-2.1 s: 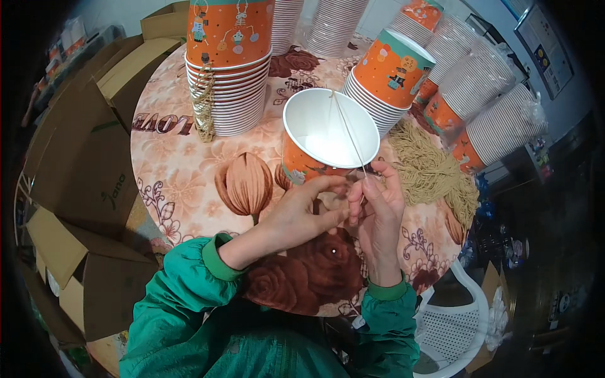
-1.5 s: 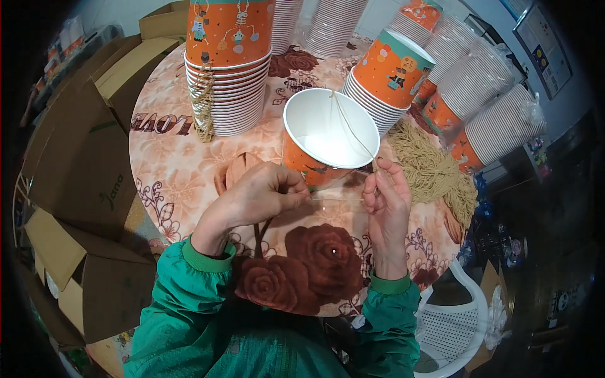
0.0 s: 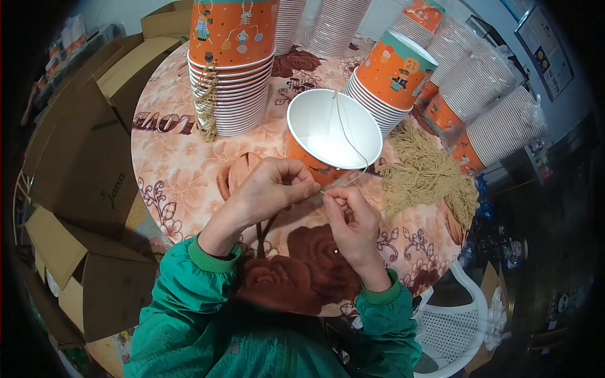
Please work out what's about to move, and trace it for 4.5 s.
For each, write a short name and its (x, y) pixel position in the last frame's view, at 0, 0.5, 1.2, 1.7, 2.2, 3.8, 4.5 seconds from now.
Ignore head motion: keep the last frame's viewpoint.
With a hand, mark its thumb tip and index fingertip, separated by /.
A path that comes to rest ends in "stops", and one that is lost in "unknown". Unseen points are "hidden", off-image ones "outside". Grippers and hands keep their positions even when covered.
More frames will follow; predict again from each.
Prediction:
left hand: (317, 186)/(310, 192) (316, 188)/(308, 192) (321, 204)/(330, 189) (319, 194)/(317, 194) (318, 195)/(312, 194) (330, 180)/(339, 168) (345, 167)/(345, 170)
right hand: (326, 198)/(331, 192) (332, 195)/(334, 187) (345, 190)/(343, 180) (326, 199)/(329, 188) (329, 198)/(332, 193) (346, 183)/(348, 187) (348, 179)/(348, 185)

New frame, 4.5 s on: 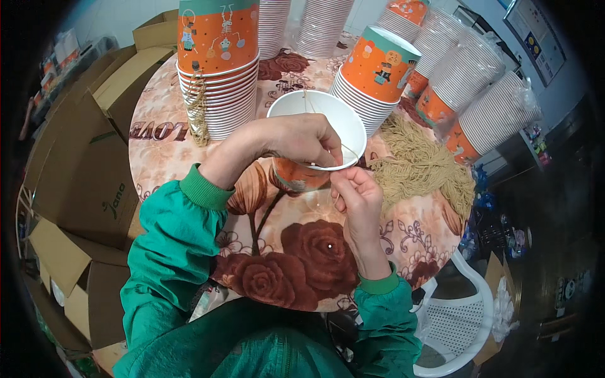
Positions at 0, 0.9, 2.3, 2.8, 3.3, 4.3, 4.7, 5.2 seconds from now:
orange paper bucket with white inside: (316, 140) (303, 131) (321, 122) (323, 124) (322, 123) (323, 122) (323, 123) (328, 135)
piece of tan twine: (354, 153) (342, 148) (344, 143) (346, 145) (351, 145) (343, 144) (343, 145) (353, 154)
left hand: (331, 162)/(333, 165) (319, 170)/(314, 162) (293, 177)/(291, 174) (297, 161)/(297, 167) (320, 158)/(319, 164) (312, 155)/(313, 157) (311, 156)/(310, 156) (313, 165)/(315, 164)
right hand: (335, 173)/(336, 179) (327, 187)/(326, 182) (317, 175)/(318, 174) (312, 174)/(315, 175) (322, 176)/(328, 174) (320, 178)/(323, 173) (320, 178)/(323, 175) (326, 187)/(329, 186)

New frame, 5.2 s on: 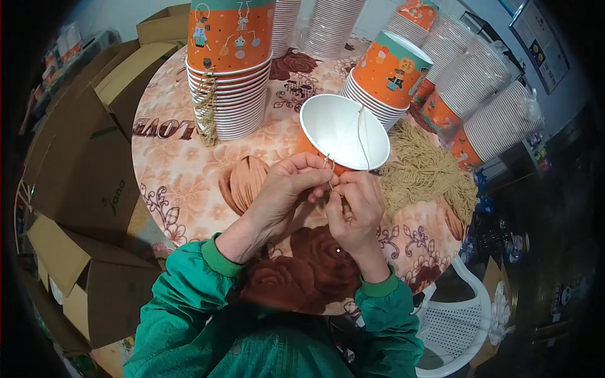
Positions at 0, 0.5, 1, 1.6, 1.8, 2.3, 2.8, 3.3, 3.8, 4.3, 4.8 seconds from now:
orange paper bucket with white inside: (341, 140) (341, 139) (334, 135) (348, 143) (354, 146) (357, 153) stops
piece of tan twine: (367, 161) (366, 160) (364, 153) (378, 159) (378, 165) (369, 173) (367, 152) stops
left hand: (327, 170)/(328, 169) (325, 169)/(324, 167) (327, 173)/(326, 170) (333, 185)/(333, 179) (331, 182)/(331, 179) (326, 176)/(327, 175) (324, 178)/(321, 173) (324, 180)/(321, 174) (324, 184)/(333, 171) (326, 195)/(346, 178) (328, 193)/(328, 185)
right hand: (338, 192)/(342, 192) (339, 184)/(344, 179) (336, 176)/(337, 172) (339, 187)/(345, 183) (336, 193)/(342, 188) (333, 198)/(337, 191) (331, 179)/(334, 170) (334, 179)/(336, 170) (342, 183)/(344, 179) (346, 187)/(351, 184) (348, 186)/(351, 182)

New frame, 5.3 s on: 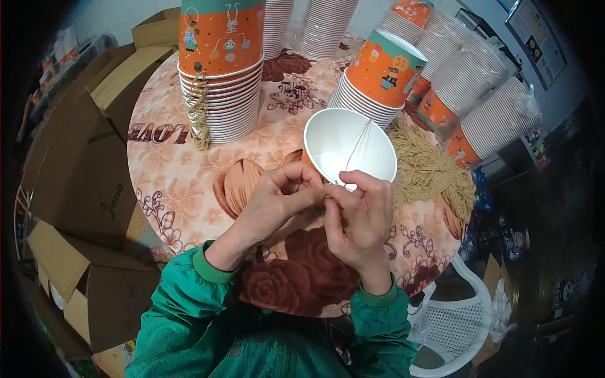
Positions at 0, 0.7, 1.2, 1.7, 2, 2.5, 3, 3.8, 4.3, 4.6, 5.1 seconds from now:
piece of tan twine: (347, 165) (353, 171) (355, 172) (354, 173) (358, 175) (366, 179) (366, 182) (366, 181) (369, 181) stops
left hand: (322, 190)/(321, 187) (320, 194)/(320, 190) (318, 191)/(323, 188) (320, 191)/(327, 191) (324, 194)/(329, 198) (331, 198)/(331, 201) (330, 186)/(333, 193) (326, 184)/(328, 189) (319, 178)/(323, 185) (323, 182)/(325, 188) (321, 190)/(324, 188)
right hand: (335, 201)/(336, 185) (338, 200)/(337, 187) (334, 197)/(336, 185) (326, 201)/(338, 188) (331, 203)/(339, 195) (339, 210)/(342, 202) (333, 212)/(334, 203) (338, 205)/(342, 200) stops

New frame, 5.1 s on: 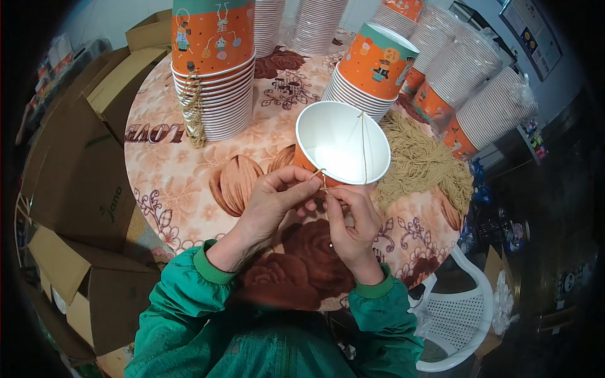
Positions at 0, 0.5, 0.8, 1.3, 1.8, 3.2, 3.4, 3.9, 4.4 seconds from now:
left hand: (315, 183)/(318, 181) (315, 181)/(317, 181) (316, 182)/(318, 183) (314, 180)/(317, 181) (313, 181)/(315, 179) (302, 170)/(307, 170) (304, 171)/(309, 172) (315, 201)/(324, 186) (320, 196)/(323, 187)

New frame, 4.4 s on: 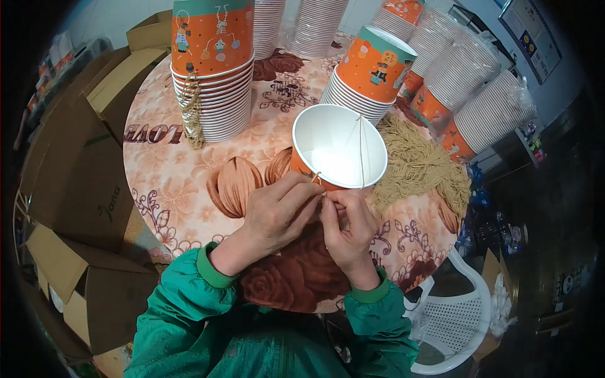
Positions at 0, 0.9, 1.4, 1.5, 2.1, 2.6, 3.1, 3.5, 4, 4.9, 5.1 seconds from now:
right hand: (328, 199)/(333, 197) (326, 202)/(330, 199) (327, 203)/(330, 201) (327, 204)/(330, 202) (324, 206)/(326, 204) (328, 202)/(332, 200) (322, 205)/(329, 202) (323, 210)/(330, 207) (326, 209)/(333, 206) (325, 225)/(327, 221) (325, 224)/(327, 220)

